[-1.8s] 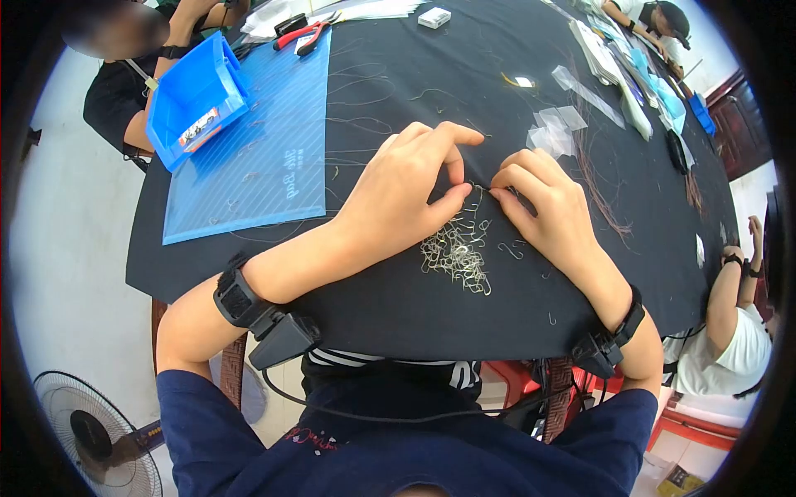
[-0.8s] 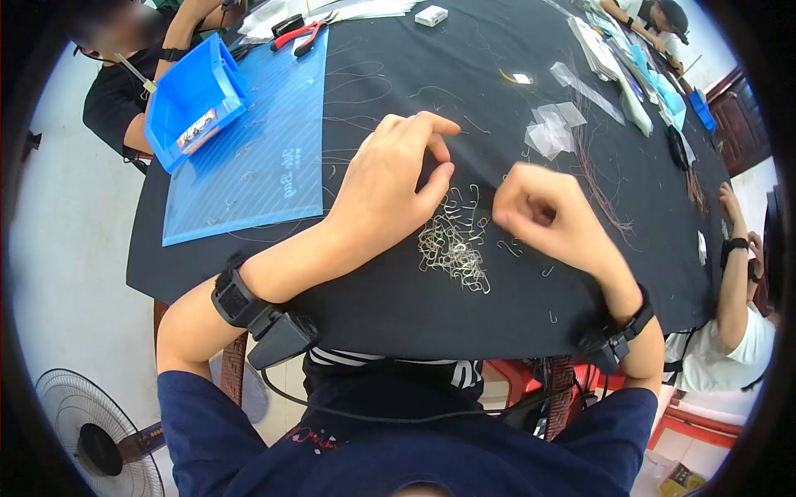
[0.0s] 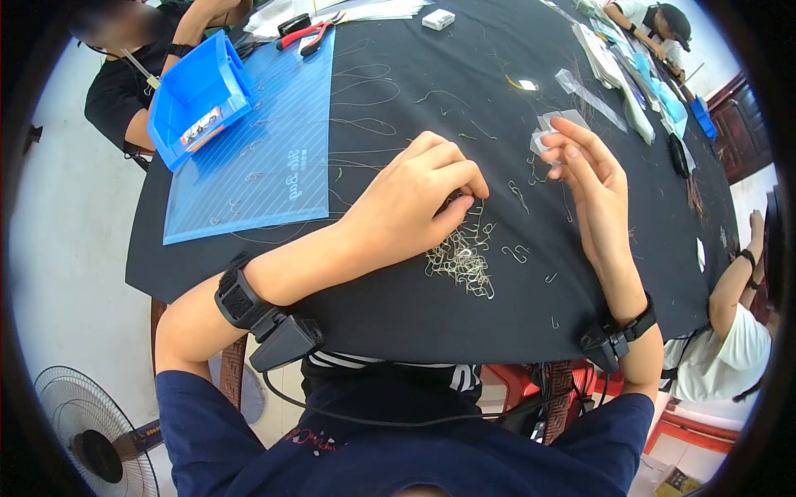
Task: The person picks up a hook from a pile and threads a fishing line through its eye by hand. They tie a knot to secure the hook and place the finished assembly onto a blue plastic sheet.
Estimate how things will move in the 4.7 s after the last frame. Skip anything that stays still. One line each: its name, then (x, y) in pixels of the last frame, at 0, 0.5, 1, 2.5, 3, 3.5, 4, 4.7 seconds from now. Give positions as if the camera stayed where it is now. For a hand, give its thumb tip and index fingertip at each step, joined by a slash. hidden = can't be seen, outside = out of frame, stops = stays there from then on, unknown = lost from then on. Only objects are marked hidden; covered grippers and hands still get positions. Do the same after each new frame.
fishing hook with short green line: (517, 195) (517, 195) (517, 195) hidden (494, 198) (510, 205) (508, 214) (504, 226)
left hand: (464, 202)/(477, 194) (462, 208)/(478, 194) (461, 201)/(472, 192) (457, 199)/(461, 189) (466, 188)/(461, 182) (491, 206)/(493, 199) (483, 214)/(480, 206) (491, 238)/(474, 229)
right hand: (568, 145)/(553, 123) (556, 156)/(540, 142) (541, 172)/(524, 162) (519, 200)/(504, 189) (513, 204)/(510, 187) (520, 209)/(522, 203) (515, 217)/(517, 214) (512, 232)/(515, 219)

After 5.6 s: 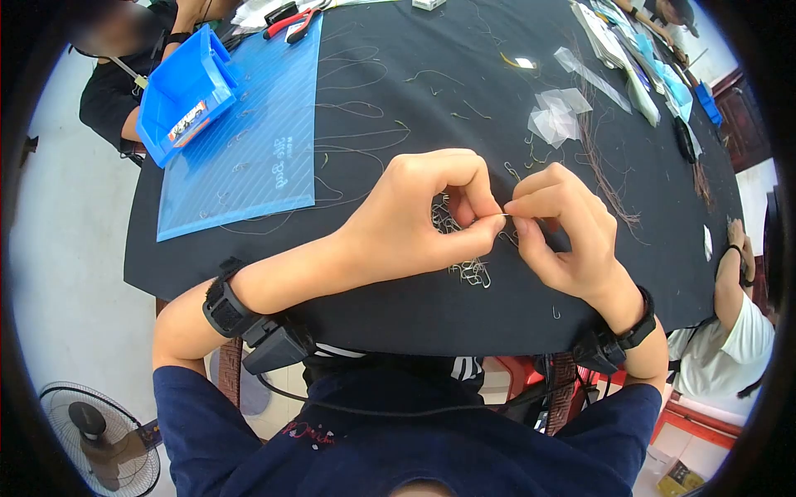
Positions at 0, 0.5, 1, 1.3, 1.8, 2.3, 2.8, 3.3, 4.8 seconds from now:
fishing hook with short green line: (505, 214) (499, 208) (510, 207) (502, 215) (506, 201) (521, 209) (523, 215) (512, 204) hidden
left hand: (491, 225)/(471, 223) (479, 221)/(464, 210) (489, 207)/(489, 197) (483, 202)/(487, 195) (489, 203)/(491, 188) (510, 208)/(503, 195) (503, 227)/(502, 204) (498, 218)/(494, 198) (432, 127)/(388, 17)
right hand: (518, 217)/(521, 206) (511, 211)/(514, 199) (515, 214)/(519, 202) (502, 217)/(507, 211) (507, 205)/(497, 203) (533, 214)/(510, 213) (537, 212)/(509, 221) (523, 206)/(504, 217) (499, 226)/(504, 216)

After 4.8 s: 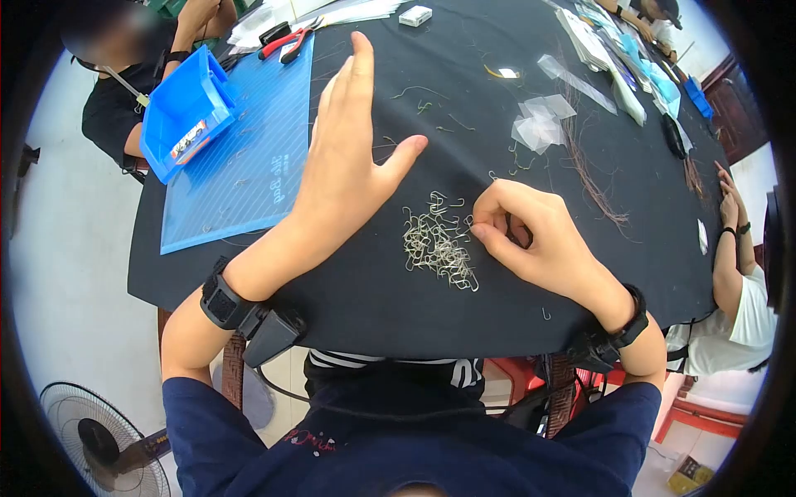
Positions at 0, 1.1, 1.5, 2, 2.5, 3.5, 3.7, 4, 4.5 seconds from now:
left hand: (417, 141)/(370, 40) (429, 193)/(444, 169) (428, 192)/(443, 169) (430, 194)/(443, 170) (425, 194)/(444, 167) (389, 114)/(391, 50) (395, 97)/(392, 34) (409, 105)/(397, 24) (418, 71)/(401, 84)
right hand: (484, 231)/(487, 221) (455, 130)/(481, 61) (440, 136)/(450, 53) (443, 138)/(445, 58) (468, 120)/(475, 67) (466, 120)/(473, 75) (464, 121)/(471, 78) (462, 127)/(465, 88) (469, 117)/(472, 83)

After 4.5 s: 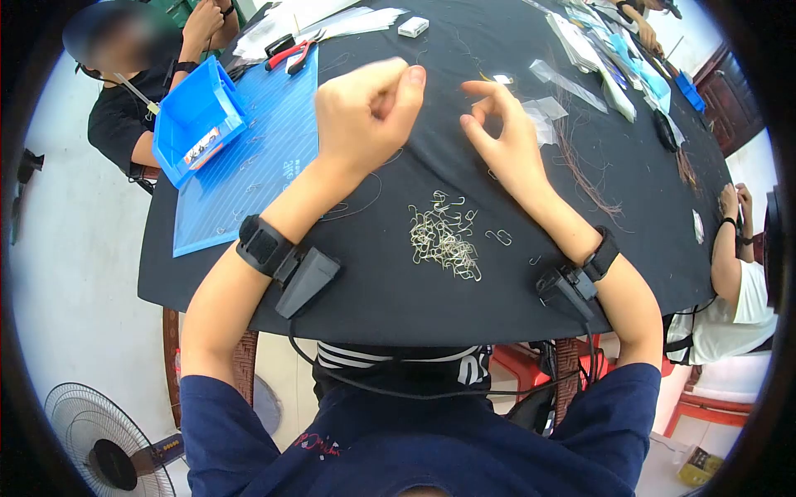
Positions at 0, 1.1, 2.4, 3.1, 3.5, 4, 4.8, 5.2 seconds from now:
fishing hook with yellow-green wrapped line: hidden hidden hidden hidden (434, 117) (449, 131) (478, 160) (483, 158)
left hand: (419, 80)/(404, 93) (461, 186)/(490, 174) (450, 138)/(433, 91) (468, 167)/(485, 153) (424, 130)/(426, 78) (459, 154)/(474, 145) (464, 160)/(465, 147) (472, 159)/(470, 146)
right hand: (466, 121)/(468, 90) (583, 118)/(591, 84) (531, 182)/(509, 130) (540, 151)/(526, 118) (541, 148)/(528, 124) (525, 174)/(514, 154) (520, 170)/(513, 162) (485, 157)/(483, 155)

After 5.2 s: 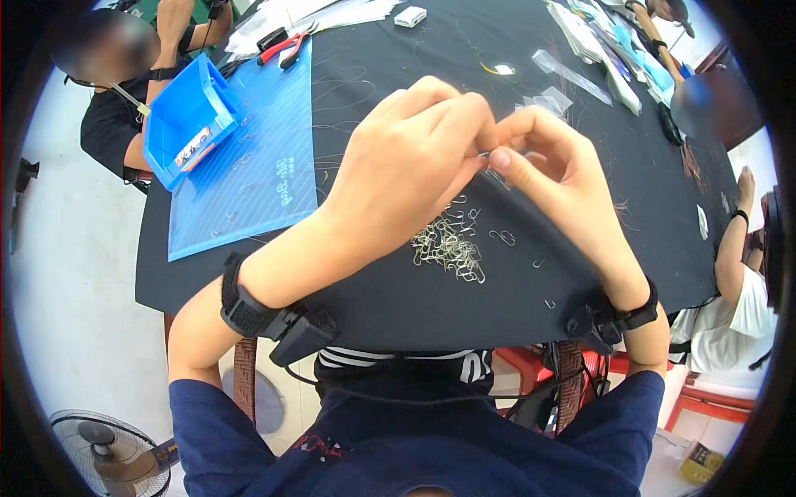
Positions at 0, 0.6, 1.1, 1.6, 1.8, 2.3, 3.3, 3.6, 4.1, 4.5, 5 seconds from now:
fishing hook with yellow-green wrapped line: (486, 154) (464, 182) (463, 193) (473, 182) (475, 180) (476, 190) (484, 185) (484, 178) (479, 187) (484, 183) (495, 184)
left hand: (475, 156)/(473, 142) (446, 186)/(452, 170) (452, 195)/(462, 175) (451, 186)/(451, 173) (456, 182)/(458, 172) (463, 195)/(461, 186) (470, 190)/(468, 181) (465, 178)/(466, 168) (458, 190)/(461, 183) (468, 188)/(466, 183) (478, 191)/(483, 187)
right hand: (490, 154)/(487, 151) (470, 181)/(469, 189) (468, 198)/(475, 195) (479, 185)/(480, 184) (483, 185)/(485, 182) (484, 194)/(491, 190) (495, 194)/(497, 186) (493, 183)/(495, 179) (485, 188)/(488, 179) (486, 186)/(492, 173) (505, 183)/(499, 175)

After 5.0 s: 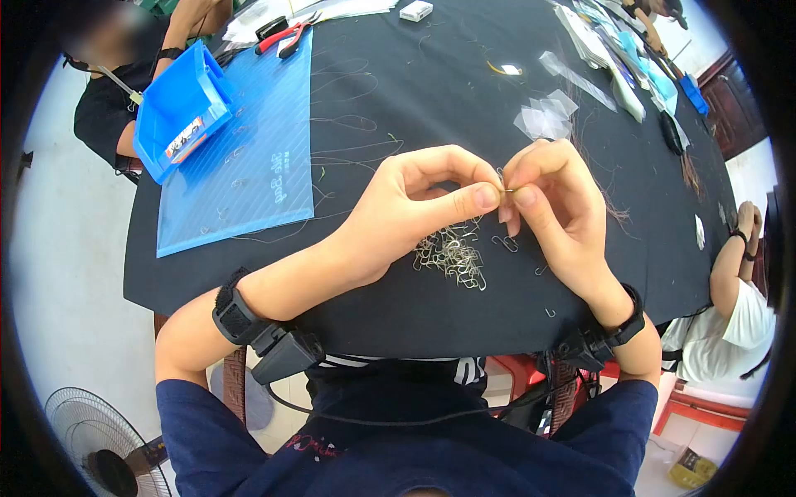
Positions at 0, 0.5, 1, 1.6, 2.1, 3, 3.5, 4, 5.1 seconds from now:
left hand: (490, 196)/(494, 192) (494, 205)/(498, 203) (500, 206)/(508, 200) (496, 191)/(506, 197) (500, 195)/(503, 197) (474, 203)/(471, 202) (480, 209)/(477, 212) (488, 199)/(482, 195) (447, 209)/(474, 194)
right hand: (518, 190)/(512, 181) (515, 201)/(510, 187) (514, 203)/(512, 189) (519, 188)/(511, 176) (524, 185)/(518, 177) (507, 202)/(507, 197) (507, 203)/(507, 198) (516, 191)/(513, 177) (567, 139)/(568, 96)

